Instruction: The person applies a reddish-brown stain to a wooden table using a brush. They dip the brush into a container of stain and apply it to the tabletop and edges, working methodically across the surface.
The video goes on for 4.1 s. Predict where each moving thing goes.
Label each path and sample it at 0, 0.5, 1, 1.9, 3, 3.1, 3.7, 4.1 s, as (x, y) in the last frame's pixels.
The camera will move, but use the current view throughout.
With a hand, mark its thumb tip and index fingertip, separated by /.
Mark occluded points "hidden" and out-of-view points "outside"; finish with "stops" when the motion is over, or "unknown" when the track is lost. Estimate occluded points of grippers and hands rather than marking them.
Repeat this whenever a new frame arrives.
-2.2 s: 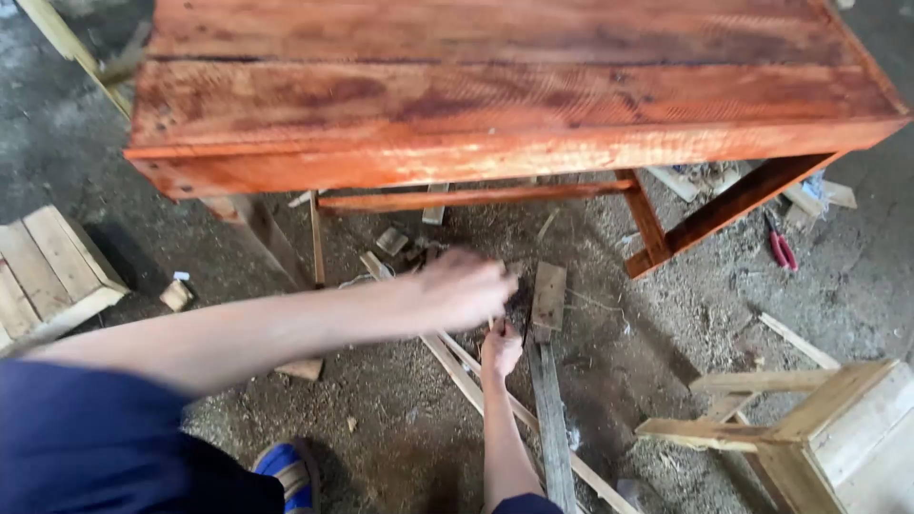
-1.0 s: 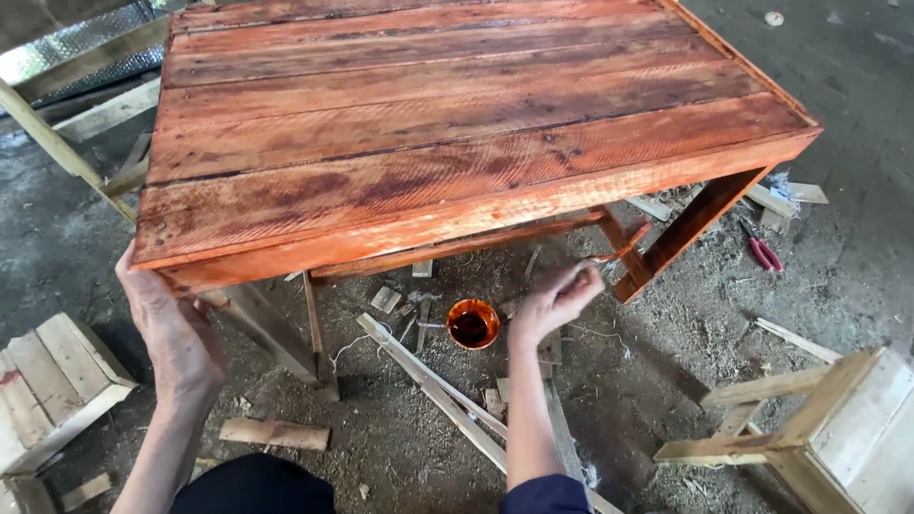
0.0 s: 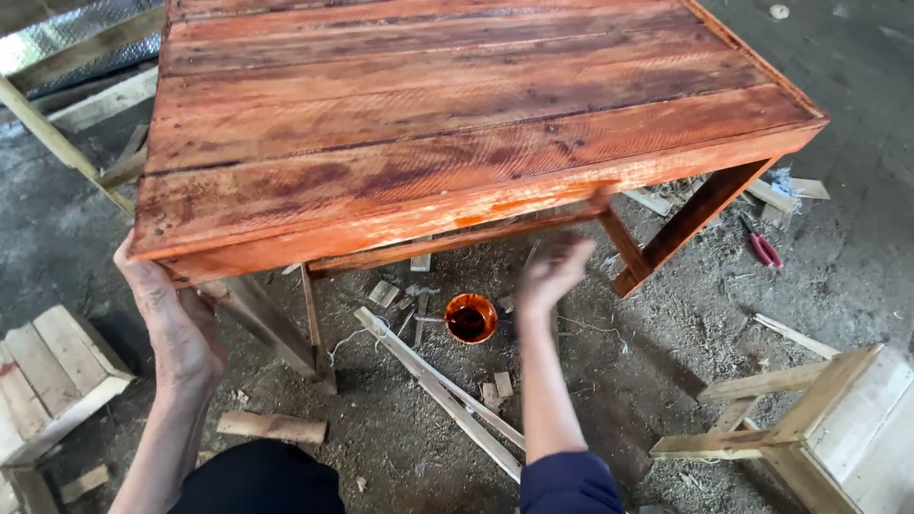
stain-covered toothbrush: (588, 218) (493, 243) (638, 194) (615, 213) (432, 251) (498, 242) (605, 210) (559, 222)
red-stained wooden table: (450, 111) (446, 107) (439, 109) (442, 108) (434, 99) (444, 97) stops
left hand: (132, 265)/(149, 234) (122, 266)/(149, 240) (121, 265)/(147, 223) (127, 268)/(153, 224) (122, 270)/(176, 238) (136, 259)/(157, 253) (149, 261)/(169, 248) (137, 261)/(165, 259)
right hand: (578, 244)/(547, 250) (501, 251)/(492, 230) (620, 212)/(625, 206) (645, 216)/(611, 234) (451, 258)/(440, 258) (509, 248)/(497, 239) (580, 227)/(565, 222) (577, 224)/(554, 238)

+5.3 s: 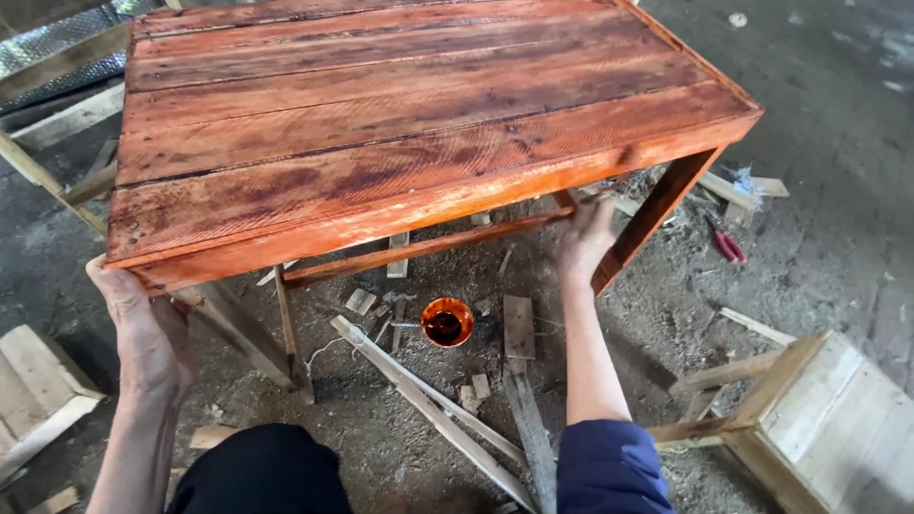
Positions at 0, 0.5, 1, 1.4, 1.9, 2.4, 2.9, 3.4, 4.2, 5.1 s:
stain-covered toothbrush: (610, 180) (543, 196) (603, 196) (614, 198) (594, 195) (706, 186) (676, 189) (655, 185) (650, 190) (636, 195)
red-stained wooden table: (407, 107) (400, 105) (404, 106) (406, 102) (418, 102) (393, 110) (402, 98) (420, 101) (421, 97) (429, 101)
left hand: (97, 275)/(140, 238) (98, 273)/(148, 241) (99, 275)/(135, 235) (95, 277)/(146, 223) (106, 277)/(165, 244) (83, 273)/(153, 224) (107, 265)/(176, 243) (127, 251)/(195, 218) (165, 241)/(213, 216) (293, 325)/(258, 293)
right hand: (578, 210)/(577, 211) (546, 214)/(539, 210) (603, 205)/(593, 203) (589, 217)/(587, 209) (577, 214)/(581, 213) (661, 201)/(660, 188) (634, 203)/(632, 195) (615, 200)/(605, 197) (612, 208)/(604, 205) (616, 204)/(613, 192)

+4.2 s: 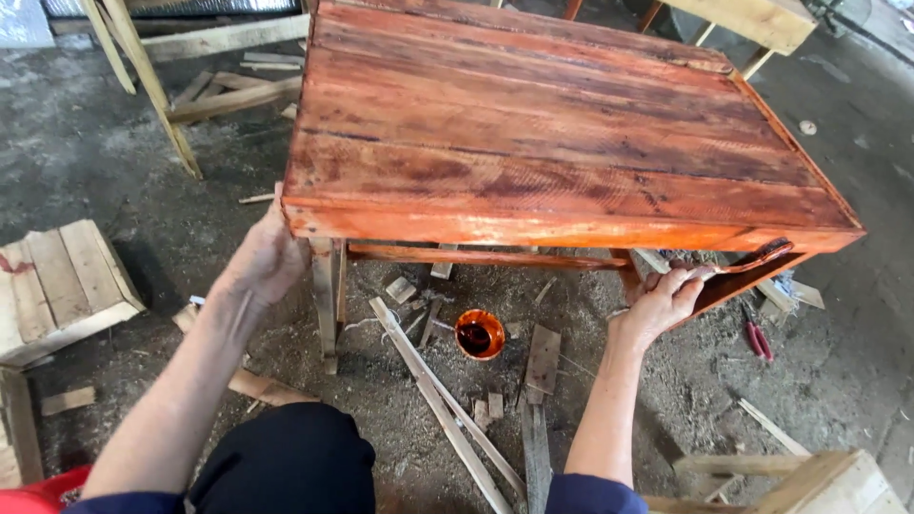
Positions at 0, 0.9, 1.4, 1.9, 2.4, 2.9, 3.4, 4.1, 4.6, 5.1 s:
stain-covered toothbrush: (731, 267) (710, 267) (714, 270) (708, 270) (708, 271) (713, 314) (630, 350) (546, 326) (503, 364) (492, 355)
red-stained wooden table: (543, 121) (539, 126) (540, 134) (537, 130) (519, 131) (517, 132) (516, 139) (517, 177) stops
left hand: (276, 185)/(318, 174) (343, 295)/(322, 256) (339, 295)/(325, 268) (339, 310)/(323, 265) (243, 186)/(299, 170) (245, 189)/(301, 173) (267, 191)/(302, 176) (212, 187)/(281, 168) (267, 115)/(261, 95) (276, 136)/(281, 148)
right hand: (687, 273)/(680, 267) (689, 270)/(685, 258) (707, 261)/(692, 252) (704, 261)/(689, 256) (703, 262)/(689, 256) (706, 306)/(696, 292) (623, 342)/(617, 339) (542, 347)/(540, 339) (505, 374)/(507, 373) (501, 374)/(502, 374)

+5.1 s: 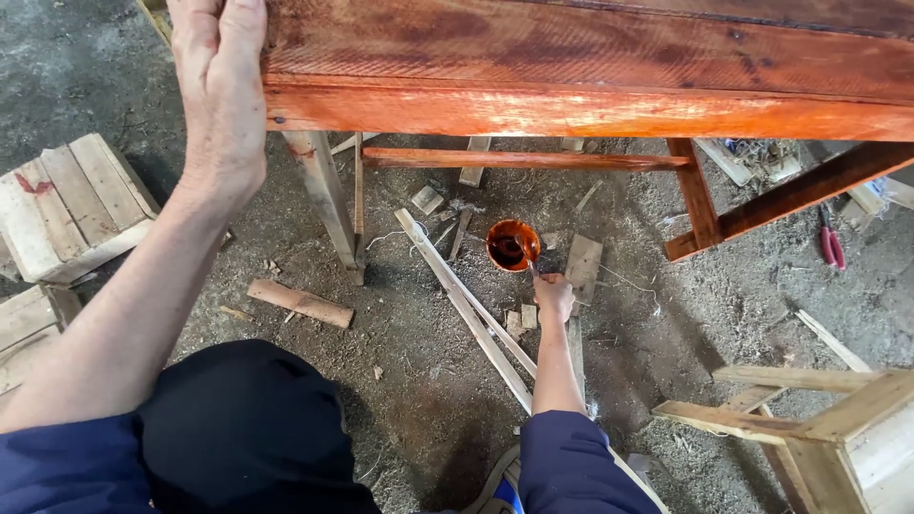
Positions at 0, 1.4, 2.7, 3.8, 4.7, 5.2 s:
stain-covered toothbrush: (530, 263) (542, 259) (541, 260) (545, 279) (599, 151) (498, 150)
left hand: outside/(253, 8) (475, 218)/(459, 232) (463, 218)/(465, 219) (473, 203)/(454, 201) (221, 75)/(246, 58) (241, 60)/(285, 48)
right hand: (539, 282)/(539, 281) (550, 267)/(552, 269) (556, 268)/(546, 270) (557, 275)/(552, 277) (578, 169)/(585, 158) (499, 166)/(492, 148)

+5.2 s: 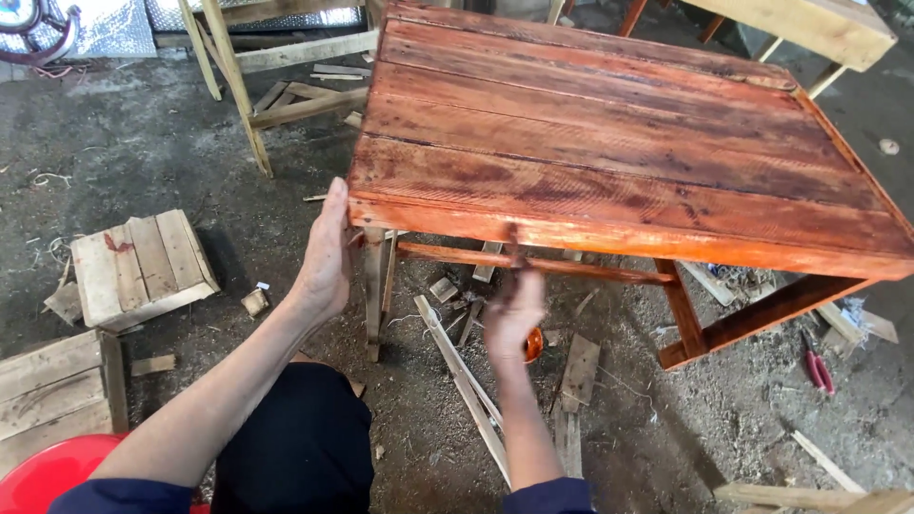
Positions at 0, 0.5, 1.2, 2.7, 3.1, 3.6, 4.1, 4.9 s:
stain-covered toothbrush: (513, 260) (614, 265) (477, 263) (507, 257) (458, 257) (496, 255) (577, 258) (548, 268)
left hand: (344, 187)/(367, 177) (320, 169)/(362, 169) (332, 184)/(356, 177) (340, 172)/(361, 164) (343, 172)/(365, 168) stops
right hand: (513, 272)/(509, 258) (585, 273)/(589, 258) (484, 282)/(478, 269) (498, 265)/(492, 260) (459, 272)/(454, 265) (497, 258)/(486, 262) (555, 265)/(551, 259) (543, 269)/(561, 237)

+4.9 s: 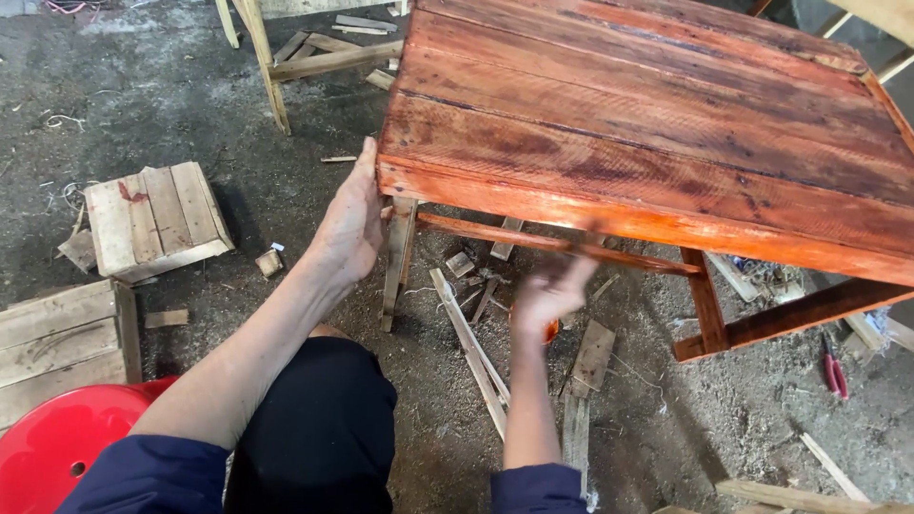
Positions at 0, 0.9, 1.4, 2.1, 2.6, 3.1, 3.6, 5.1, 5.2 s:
stain-covered toothbrush: (578, 250) (594, 247) (522, 244) (591, 258) (535, 230) (461, 219) (618, 255) outside outside
red-stained wooden table: (643, 111) (643, 111) (643, 111) (643, 111) (643, 111) (643, 111) (643, 111) (590, 117) (586, 112)
left hand: (376, 136)/(402, 138) (375, 138)/(400, 142) (370, 136)/(390, 136) (373, 143)/(395, 140) (368, 150)/(402, 157) (375, 151)/(402, 168) (339, 151)/(344, 122) (315, 163)/(308, 152) (313, 161)/(309, 142)
right hand: (572, 250)/(596, 217) (563, 248)/(558, 240) (517, 255)/(510, 247) (570, 261)/(574, 250) (516, 247)/(509, 242) (452, 241)/(448, 236) (580, 273)/(580, 264) outside outside

